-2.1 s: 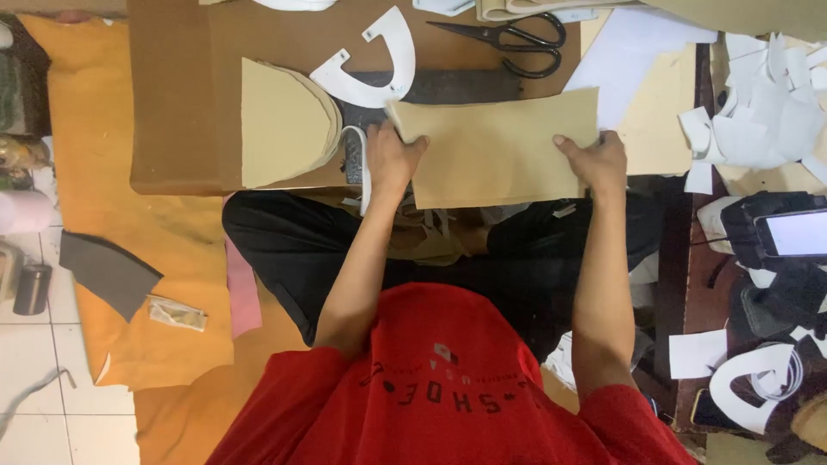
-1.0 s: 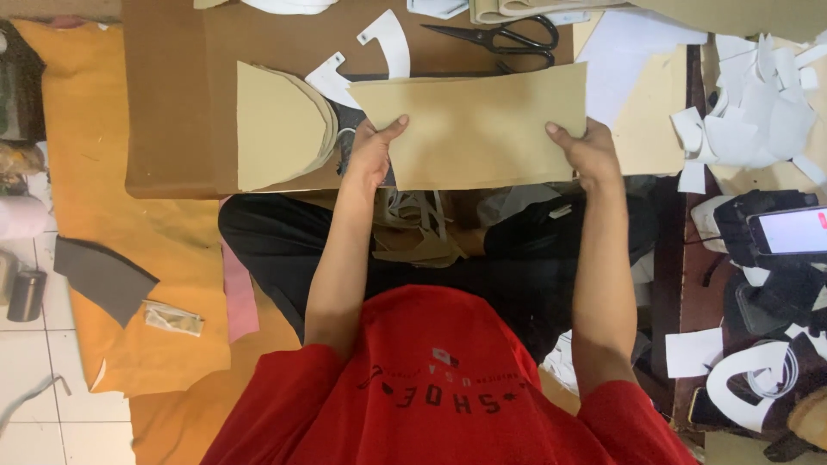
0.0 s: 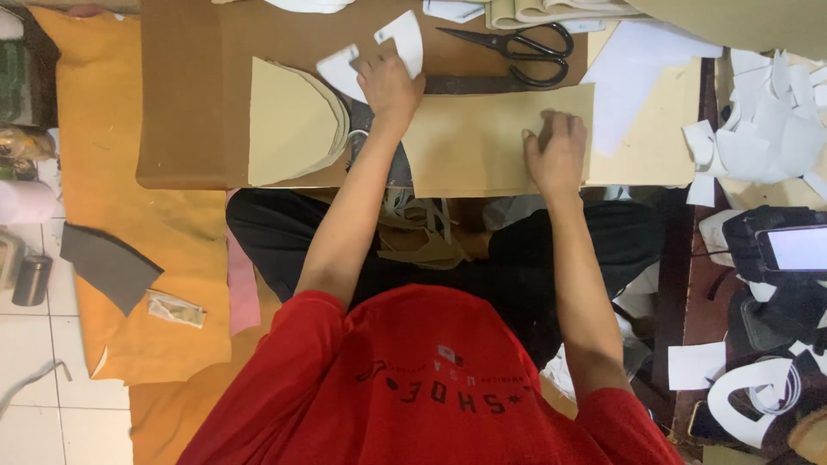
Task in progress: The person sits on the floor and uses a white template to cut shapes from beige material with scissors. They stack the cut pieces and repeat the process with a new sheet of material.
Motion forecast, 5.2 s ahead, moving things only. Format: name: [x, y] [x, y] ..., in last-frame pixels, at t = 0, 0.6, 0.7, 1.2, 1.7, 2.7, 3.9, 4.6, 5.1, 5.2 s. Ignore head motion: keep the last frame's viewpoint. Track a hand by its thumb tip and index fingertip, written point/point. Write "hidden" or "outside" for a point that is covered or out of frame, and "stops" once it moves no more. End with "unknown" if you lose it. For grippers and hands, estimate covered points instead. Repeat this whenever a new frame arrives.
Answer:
white U-shaped template: [377, 65] [396, 58] [396, 58] [399, 60] [402, 56] [451, 140] stops
left hand: [421, 76]/[392, 64] [438, 78]/[414, 59] [423, 67]/[419, 62] [391, 104]/[384, 104] [397, 68]/[349, 61] [424, 149]/[406, 152] [407, 146]/[399, 139] [407, 149]/[398, 138] [435, 150]/[398, 150] [435, 151]/[399, 149]
right hand: [529, 131]/[544, 115] [528, 131]/[541, 117] [528, 132]/[541, 118] [520, 126]/[534, 109] [514, 128]/[524, 116] [488, 146]/[492, 147] [492, 137]/[502, 122] [483, 151]/[500, 126] [551, 63]/[530, 34] [550, 76]/[534, 38]

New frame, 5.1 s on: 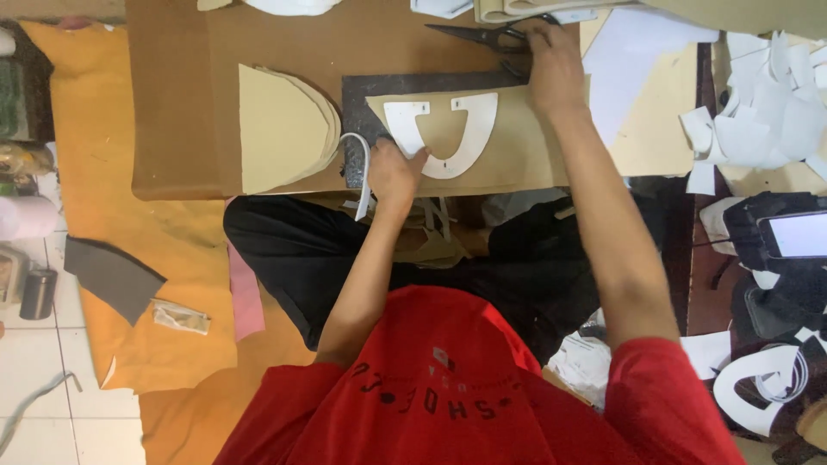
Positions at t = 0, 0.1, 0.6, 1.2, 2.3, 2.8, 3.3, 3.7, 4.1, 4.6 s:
beige material sheets: [485, 139] [484, 140] [467, 146] [471, 143] [479, 139] [480, 137] [476, 140] [473, 138] [457, 138] [427, 146]
white U-shaped template: [442, 133] [442, 134] [425, 142] stops
large black scissors: [501, 41] [503, 40] [554, 59] [500, 244] [468, 229] [465, 230] [473, 203] [478, 194] [481, 177] [487, 154]
left hand: [430, 149]/[392, 151] [430, 150]/[393, 150] [410, 155]/[388, 169] [435, 164]/[412, 164] [441, 160]/[420, 155] [441, 159]/[423, 154] [440, 163]/[421, 159] [432, 162]/[425, 156] stops
right hand: [544, 56]/[520, 28] [543, 68]/[526, 31] [569, 81]/[589, 46] [489, 254]/[488, 267] [471, 223]/[440, 245] [461, 220]/[443, 258] [483, 187]/[447, 229] [480, 186]/[458, 229] [475, 170]/[468, 219] [489, 128]/[481, 165]

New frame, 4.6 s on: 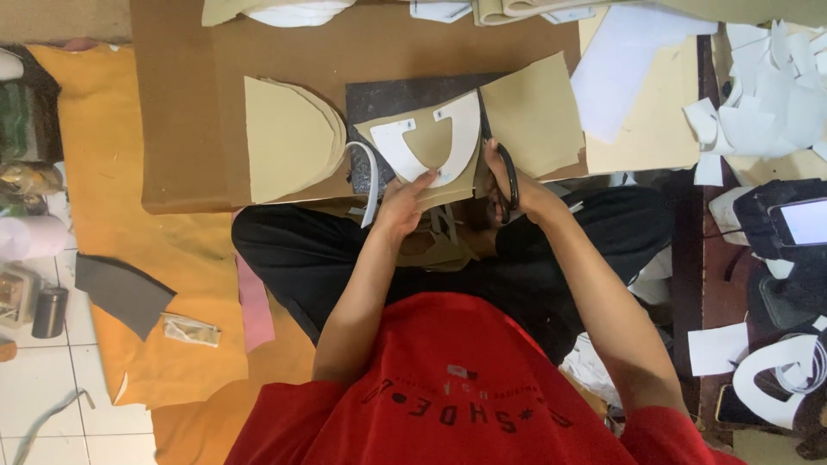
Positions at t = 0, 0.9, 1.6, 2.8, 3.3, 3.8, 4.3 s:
beige material sheets: [432, 149] [428, 144] [445, 154] [426, 119] [405, 117] [373, 94] [377, 93]
white U-shaped template: [430, 141] [429, 138] [448, 151] [424, 116] [400, 118] [369, 100] [372, 94]
large black scissors: [492, 152] [532, 116] [537, 107] [537, 107] [536, 116] [536, 134] [466, 205]
left hand: [435, 169]/[429, 163] [436, 163]/[431, 162] [323, 149]/[408, 133] [405, 153]/[408, 137] [427, 139]/[414, 123] [403, 116]/[385, 103] [408, 120]/[390, 105]
right hand: [493, 127]/[485, 165] [526, 141]/[552, 139] [490, 144]/[496, 145] [463, 140]/[468, 129] [533, 140]/[562, 134] [519, 179]/[532, 167] [456, 212]/[445, 207]

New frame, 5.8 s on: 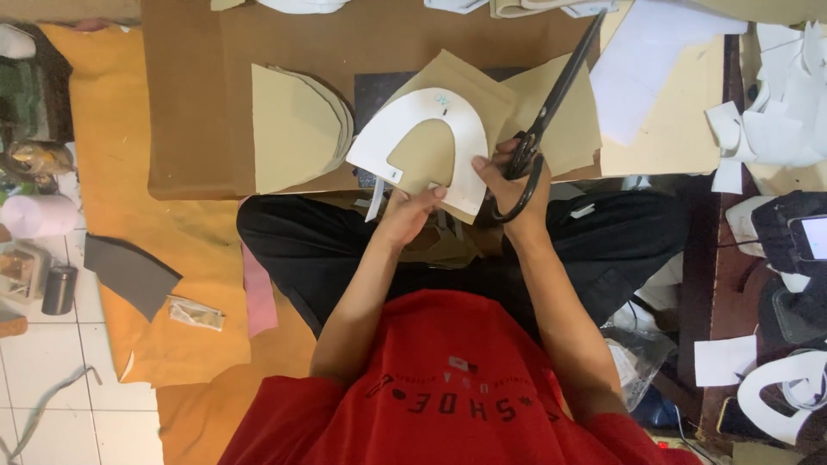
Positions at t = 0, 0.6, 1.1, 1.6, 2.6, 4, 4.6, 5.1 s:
beige material sheets: [433, 142] [427, 140] [423, 143] [416, 124] [416, 126] [429, 151] [437, 143] [437, 137]
white U-shaped template: [424, 147] [419, 145] [414, 147] [409, 130] [410, 130] [432, 148] [441, 144] [441, 136]
large black scissors: [536, 136] [529, 141] [524, 142] [524, 137] [479, 199] [504, 204] [512, 197] [517, 189]
left hand: [443, 186]/[438, 155] [383, 144]/[413, 128] [377, 143]/[393, 132] [426, 156]/[409, 125] [424, 157]/[412, 126] [421, 183]/[438, 133] [423, 174]/[448, 146] [423, 162]/[446, 146]
right hand: [477, 155]/[500, 150] [472, 158]/[491, 154] [463, 164]/[487, 157] [493, 149]/[494, 159] [464, 209]/[464, 234] [502, 212]/[482, 202] [503, 210]/[500, 211] [513, 194]/[510, 219]

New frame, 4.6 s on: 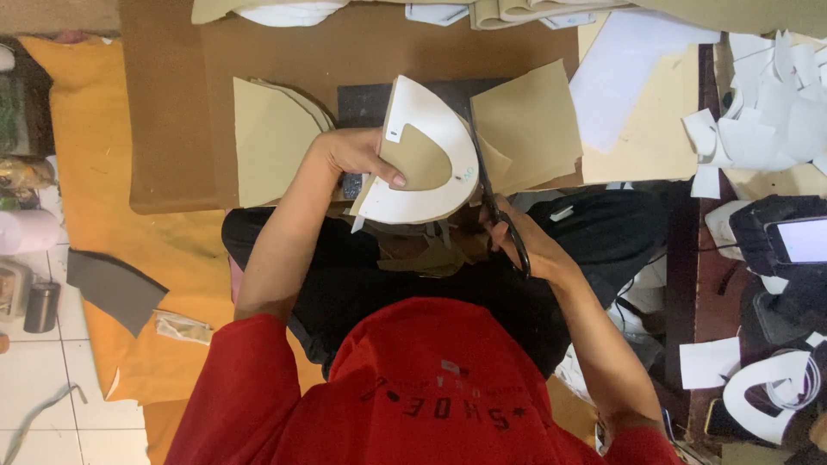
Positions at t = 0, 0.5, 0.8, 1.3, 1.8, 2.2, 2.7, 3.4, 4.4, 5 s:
beige material sheets: [419, 155] [419, 148] [422, 146] [425, 141] [431, 138] [418, 159] [418, 170] [427, 138] [377, 119] [380, 136]
white U-shaped template: [423, 155] [423, 147] [426, 145] [427, 138] [432, 142] [419, 163] [418, 175] [422, 141] [367, 120] [372, 136]
large black scissors: [494, 207] [498, 199] [501, 193] [540, 111] [536, 115] [536, 115] [536, 115] [536, 115] [539, 113] [515, 165]
left hand: [405, 185]/[430, 157] [405, 173]/[428, 157] [410, 171]/[430, 157] [413, 141]/[429, 120] [331, 127]/[394, 127] [394, 152]/[391, 135] [384, 157]/[388, 152] [403, 154]/[404, 133] [348, 117]/[339, 97] [355, 136]/[352, 117]
right hand: [486, 220]/[483, 220] [494, 204]/[493, 228] [487, 201]/[504, 223] [545, 145]/[563, 122] [467, 129]/[470, 133] [441, 172]/[453, 156] [452, 184]/[460, 169] [454, 172]/[459, 164] [543, 154]/[567, 136] [488, 189]/[502, 176]

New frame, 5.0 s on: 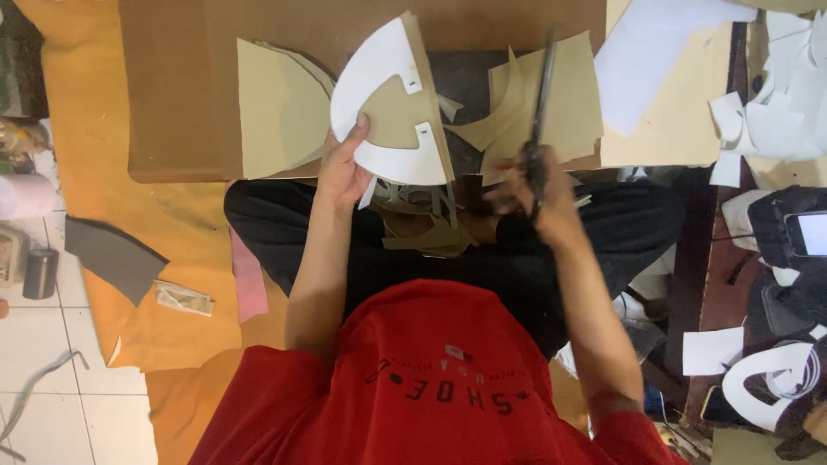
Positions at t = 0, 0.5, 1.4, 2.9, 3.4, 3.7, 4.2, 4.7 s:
beige material sheets: [394, 108] [397, 124] [394, 124] [401, 128] [408, 133] [408, 133] [406, 135] [408, 143]
white U-shaped template: [385, 108] [390, 124] [390, 123] [397, 128] [404, 133] [404, 132] [403, 135] [404, 141]
large black scissors: [536, 145] [474, 148] [462, 238] [449, 198] [452, 181] [450, 174] [450, 168] [445, 164]
left hand: [368, 108]/[364, 88] [374, 120]/[376, 119] [413, 157]/[403, 158] [420, 160]/[414, 161] [424, 166]/[423, 167] [424, 168]/[422, 165] [427, 169]/[428, 157] [422, 174]/[423, 162]
right hand: [505, 170]/[519, 156] [430, 165]/[453, 161] [459, 244]/[451, 269] [438, 200]/[438, 238] [446, 174]/[434, 219] [441, 170]/[435, 214] [436, 159]/[434, 216] [427, 151]/[427, 206]

